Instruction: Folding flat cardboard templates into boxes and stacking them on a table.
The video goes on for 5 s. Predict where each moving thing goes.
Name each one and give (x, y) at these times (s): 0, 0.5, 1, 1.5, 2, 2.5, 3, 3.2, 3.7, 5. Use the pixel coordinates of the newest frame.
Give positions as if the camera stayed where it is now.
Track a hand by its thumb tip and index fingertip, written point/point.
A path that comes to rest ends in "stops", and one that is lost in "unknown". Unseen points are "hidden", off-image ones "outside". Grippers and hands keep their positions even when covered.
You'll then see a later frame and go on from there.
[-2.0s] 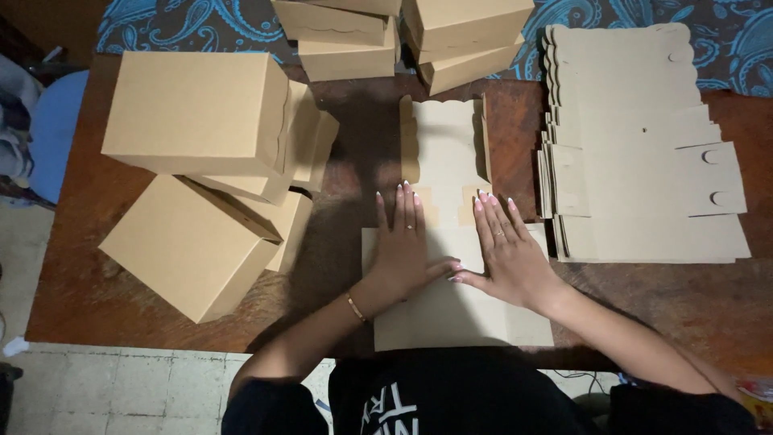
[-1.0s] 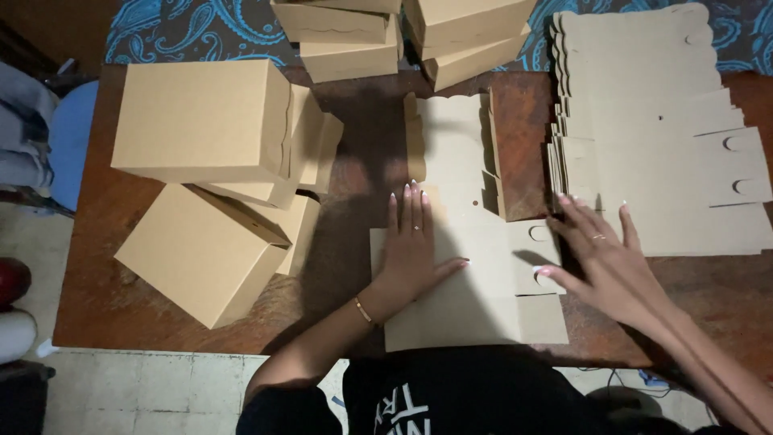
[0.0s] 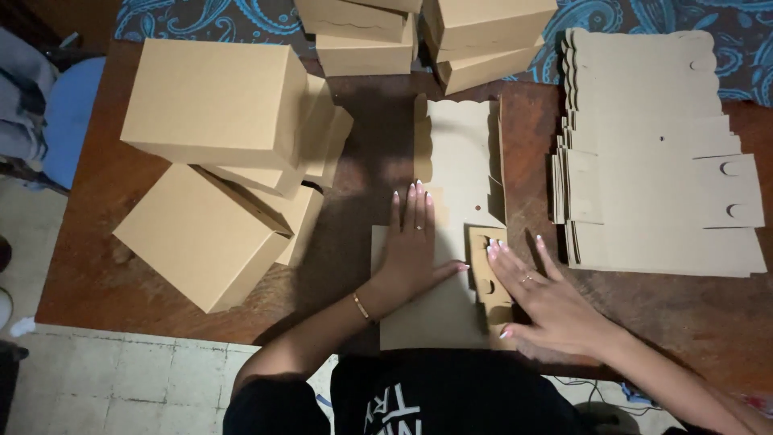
left hand: (468, 268)/(429, 196) (458, 263)/(431, 198) (373, 272)/(373, 229) (447, 312)/(440, 254) (461, 317)/(445, 254) (464, 319)/(452, 255) (467, 329)/(454, 256) (467, 328)/(451, 256) (468, 327)/(450, 253) (426, 332)/(420, 252)
right hand: (493, 331)/(489, 253) (479, 332)/(485, 254) (478, 331)/(487, 254) (476, 330)/(485, 253) (472, 329)/(485, 254) (468, 331)/(482, 255) (469, 327)/(481, 255) (471, 326)/(485, 255) (471, 329)/(484, 255) (487, 344)/(494, 254)

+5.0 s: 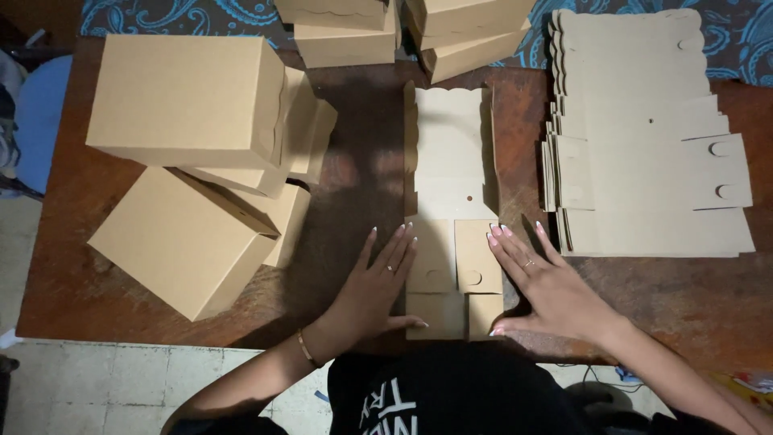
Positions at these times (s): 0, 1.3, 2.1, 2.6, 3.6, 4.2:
left hand: (425, 327)/(415, 246) (406, 108)/(407, 96) (408, 147)/(440, 122) (431, 145)/(438, 128) (424, 241)/(412, 194) (454, 287)/(461, 226)
right hand: (487, 336)/(490, 244) (515, 123)/(515, 96) (498, 148)/(478, 126) (474, 157)/(476, 122) (502, 193)/(495, 153) (498, 142)/(505, 102)

